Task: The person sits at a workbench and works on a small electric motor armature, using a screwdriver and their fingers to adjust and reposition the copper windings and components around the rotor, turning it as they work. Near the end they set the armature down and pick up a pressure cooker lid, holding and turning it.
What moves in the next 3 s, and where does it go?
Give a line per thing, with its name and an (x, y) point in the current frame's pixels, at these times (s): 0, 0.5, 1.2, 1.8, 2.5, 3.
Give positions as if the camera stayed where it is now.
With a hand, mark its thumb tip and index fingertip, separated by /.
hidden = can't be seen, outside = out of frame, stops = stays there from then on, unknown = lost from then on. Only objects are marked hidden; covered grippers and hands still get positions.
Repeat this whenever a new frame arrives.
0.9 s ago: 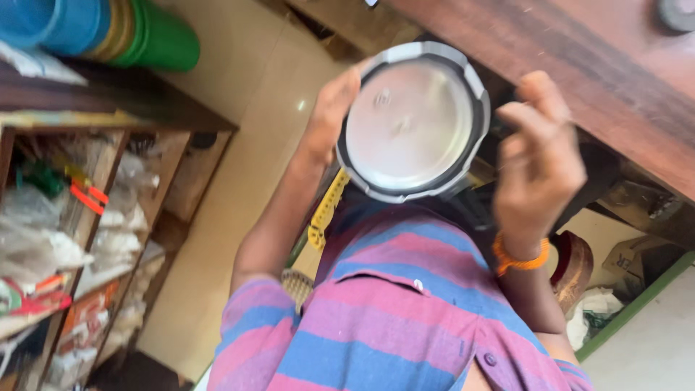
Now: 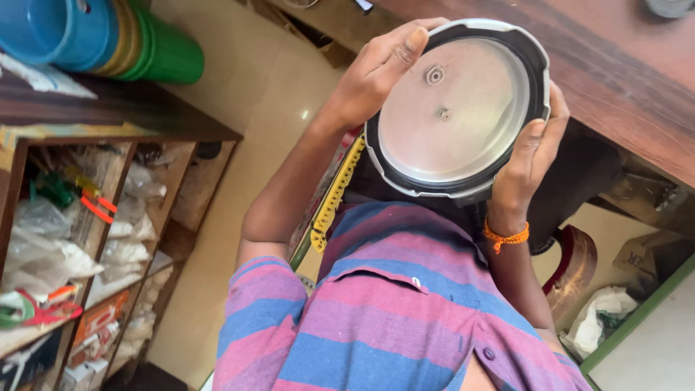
steel pressure cooker lid with black handle: (456, 111) (464, 99) (455, 79) (482, 103) (453, 90) (440, 96)
left hand: (421, 37)/(448, 25) outside/(465, 4) outside (442, 72)/(479, 11) (401, 84)/(418, 80) (397, 82)/(412, 60)
right hand: (536, 122)/(545, 88) (563, 123)/(546, 71) (546, 99)/(526, 61) (551, 100)/(515, 67) (534, 103)/(504, 73) (518, 98)/(484, 71)

